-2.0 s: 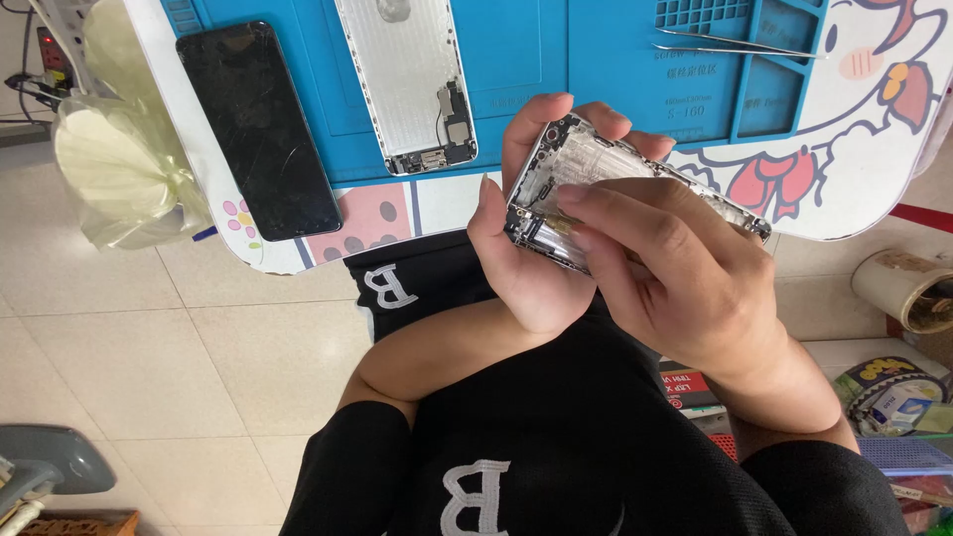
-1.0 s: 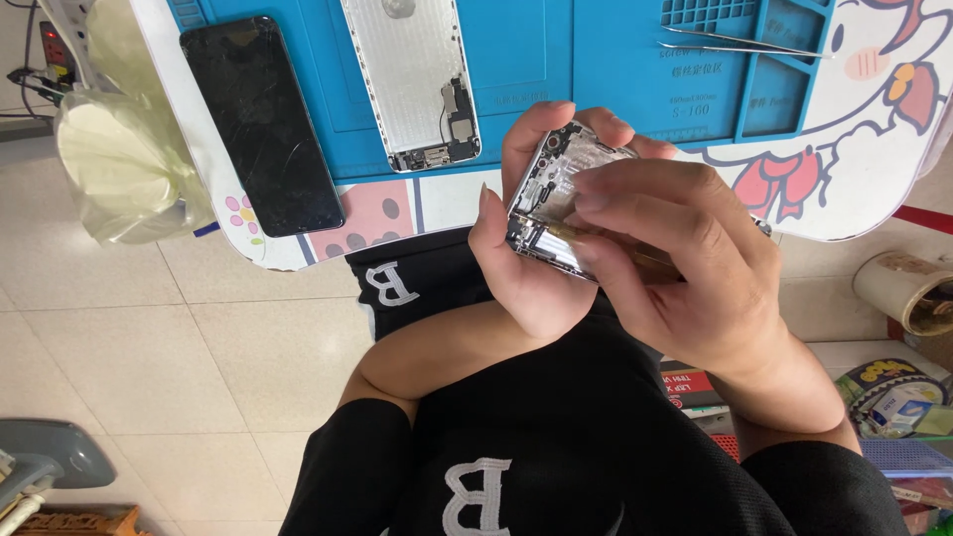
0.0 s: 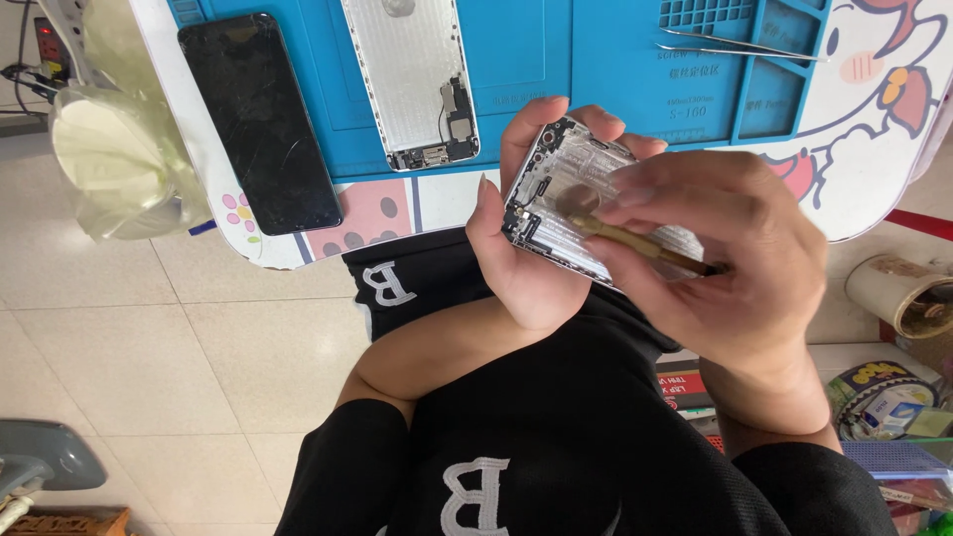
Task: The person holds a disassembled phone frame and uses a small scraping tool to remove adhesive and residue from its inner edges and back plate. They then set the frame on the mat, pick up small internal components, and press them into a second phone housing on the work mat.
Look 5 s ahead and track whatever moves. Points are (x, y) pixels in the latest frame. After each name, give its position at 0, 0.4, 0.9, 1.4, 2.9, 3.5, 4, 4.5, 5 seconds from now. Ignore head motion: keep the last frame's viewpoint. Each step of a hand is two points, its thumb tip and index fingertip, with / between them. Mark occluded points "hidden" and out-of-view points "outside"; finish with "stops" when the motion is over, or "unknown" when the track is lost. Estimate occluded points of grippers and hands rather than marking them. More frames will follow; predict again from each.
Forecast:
silver phone back housing: (614, 208) (573, 219) (577, 206) (569, 200) (574, 205) (578, 208) (583, 210) (584, 213) (575, 211)
gold-handled precision tool: (637, 244) (665, 59) (637, 1) hidden outside outside outside outside outside
left hand: (477, 182)/(561, 138) (428, 171)/(506, 127) (446, 153)/(526, 106) (446, 143)/(525, 98) (461, 136)/(549, 100) (468, 138)/(557, 105) (475, 138)/(561, 106) (474, 140)/(564, 109) (463, 137)/(557, 111)
right hand: (596, 241)/(651, 193) (640, 40)/(647, 17) (643, 11)/outside (628, 15)/outside (638, 3)/outside outside/(740, 3) outside outside (667, 2)/outside

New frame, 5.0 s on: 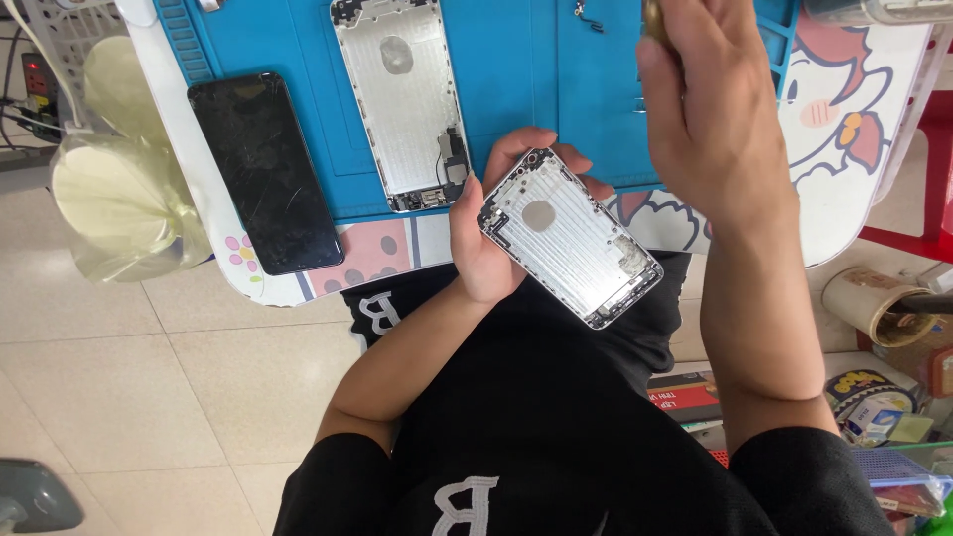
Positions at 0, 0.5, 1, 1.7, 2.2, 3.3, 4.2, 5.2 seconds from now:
silver phone back housing: (569, 238) (554, 236) (551, 253) (549, 248) stops
gold-handled precision tool: (654, 21) (596, 231) (552, 220) (548, 205) (550, 198) (547, 193) (582, 232) (568, 235)
left hand: (465, 173)/(549, 148) (452, 163)/(553, 129) (462, 151)/(579, 164) (470, 143)/(569, 172) (471, 141)/(575, 157) (470, 139)/(571, 149) (470, 138)/(577, 147) (471, 136)/(576, 141)
right hand: (646, 58)/(652, 47) (582, 231)/(588, 209) (549, 232)/(550, 203) (556, 215)/(548, 193) (559, 211)/(552, 186) (547, 217)/(548, 172) (561, 265)/(571, 202) (578, 211)/(557, 197)

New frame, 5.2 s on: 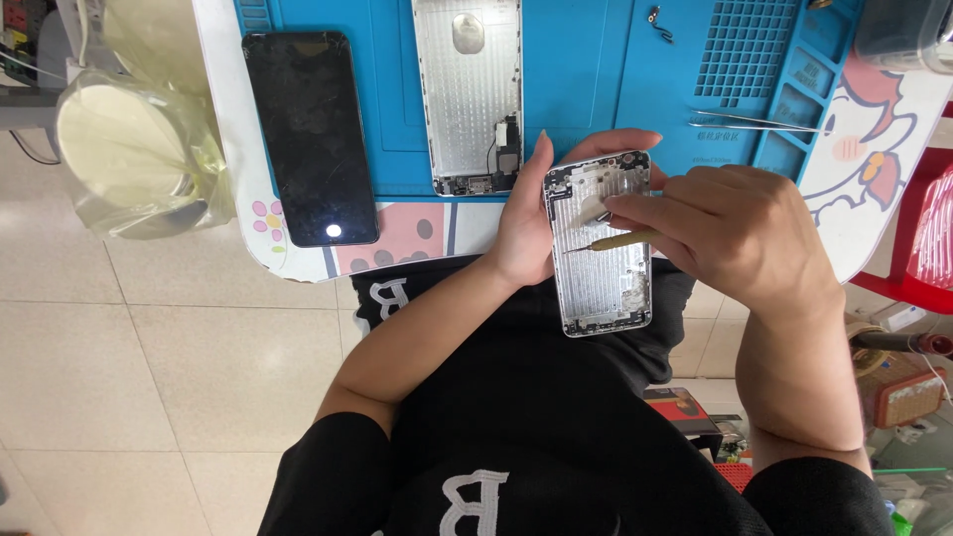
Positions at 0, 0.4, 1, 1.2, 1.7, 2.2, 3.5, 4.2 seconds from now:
silver phone back housing: (600, 244) (601, 244) (590, 262) (590, 266) (586, 262) (593, 246) stops
gold-handled precision tool: (625, 240) (617, 244) outside outside (650, 200) (611, 210) (607, 202) (595, 194)
left hand: (538, 128)/(645, 147) (540, 124)/(637, 150) (529, 142)/(628, 162) (532, 145)/(629, 162) (524, 138)/(621, 174) (530, 126)/(634, 160) (537, 125)/(638, 162) (538, 125)/(630, 160)
right hand: (636, 217)/(622, 201) (625, 222)/(622, 204) outside outside (644, 195)/(672, 184) (612, 230)/(634, 203) (608, 218)/(630, 189) (621, 216)/(600, 190)

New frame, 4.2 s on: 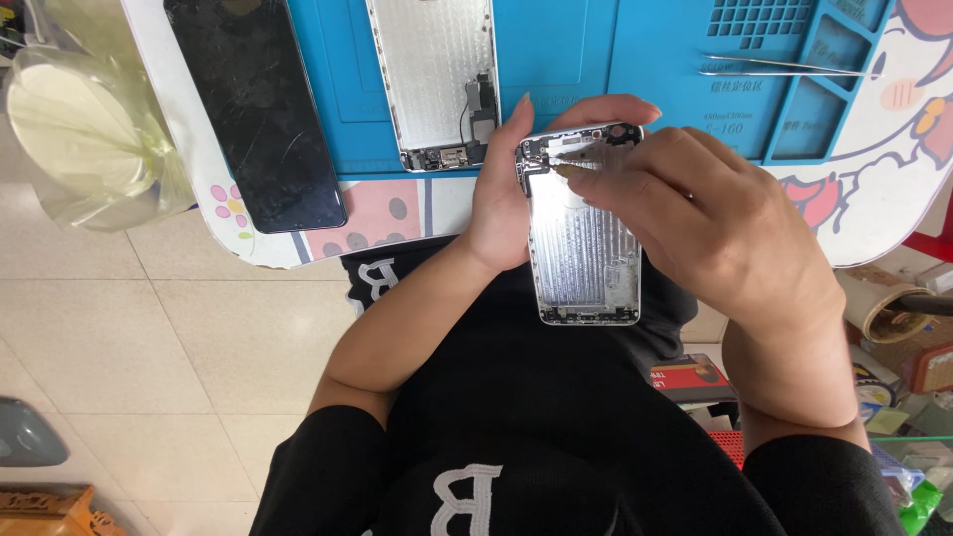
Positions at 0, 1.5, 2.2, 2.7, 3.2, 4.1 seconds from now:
left hand: (519, 92)/(628, 130) (533, 93)/(650, 136) (533, 91)/(646, 131) (533, 90)/(647, 130) (523, 100)/(613, 122) (525, 98)/(632, 122)
right hand: (613, 200)/(585, 173) (607, 202)/(604, 166) (600, 196)/(591, 163) (592, 199)/(580, 163) (590, 179)/(564, 152) (602, 177)/(570, 152)

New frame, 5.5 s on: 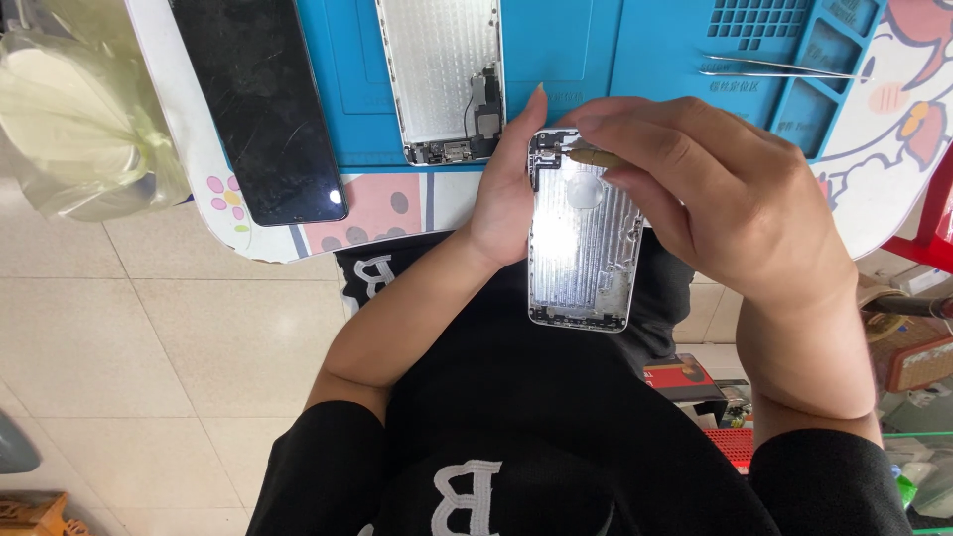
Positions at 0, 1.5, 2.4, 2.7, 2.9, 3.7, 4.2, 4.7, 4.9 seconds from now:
silver phone back housing: (585, 229) (588, 229) (589, 221) (591, 216) (594, 212) (601, 215) (600, 214) (597, 221) (596, 224)
gold-handled precision tool: (605, 159) (637, 166) (702, 152) (742, 117) (717, 135) (703, 126) (771, 166) (627, 207) (614, 228)
left hand: (530, 94)/(611, 126) (537, 94)/(636, 126) (529, 90)/(635, 127) (530, 83)/(632, 116) (525, 80)/(630, 114) (520, 80)/(625, 114) (521, 79)/(634, 116) (528, 84)/(637, 123) (527, 84)/(636, 128)
right hand: (600, 174)/(598, 134) (639, 159)/(637, 127) (716, 153)/(735, 136) (754, 109)/(761, 88) (719, 135)/(727, 103) (707, 155)/(704, 59) (738, 166)/(788, 119) (671, 248)/(639, 203) (665, 262)/(632, 218)

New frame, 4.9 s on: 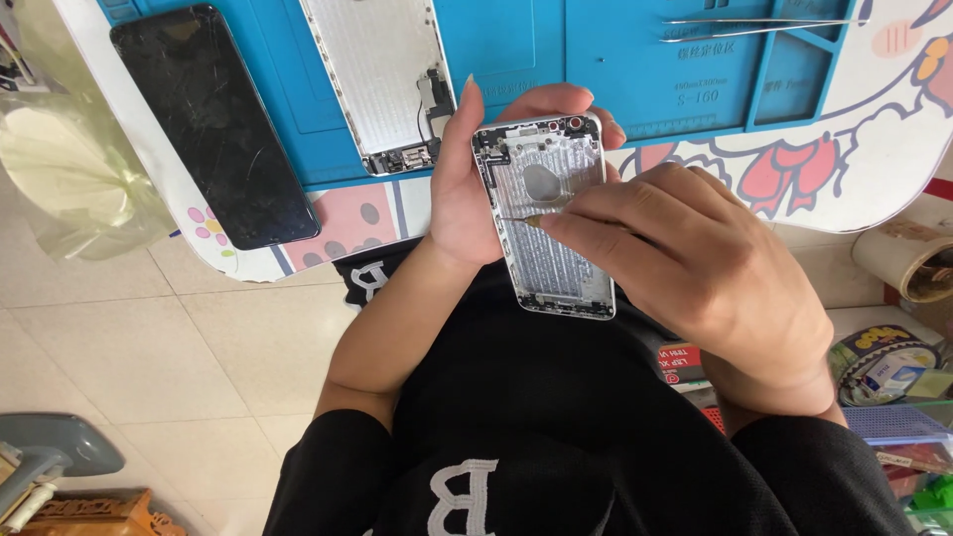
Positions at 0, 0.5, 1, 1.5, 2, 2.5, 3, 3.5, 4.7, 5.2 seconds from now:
gold-handled precision tool: (545, 223) (560, 212) (530, 211) (536, 174) (540, 186) (548, 181) (556, 179) (554, 180) (521, 174) (505, 170)
left hand: (462, 81)/(573, 114) (468, 98)/(579, 102) (471, 88)/(569, 114) (477, 89)/(582, 98) (481, 90)/(581, 111) (491, 90)/(582, 125) (488, 92)/(579, 132) (488, 91)/(582, 132) (477, 98)/(569, 127) (470, 94)/(564, 116)
right hand: (606, 254)/(557, 212) (596, 240)/(542, 213) (578, 245)/(539, 210) (575, 189)/(553, 170) (580, 201)/(556, 171) (580, 198)/(568, 159) (580, 198)/(577, 157) (576, 196)/(573, 155) (576, 180)/(505, 141) (579, 189)/(512, 160)

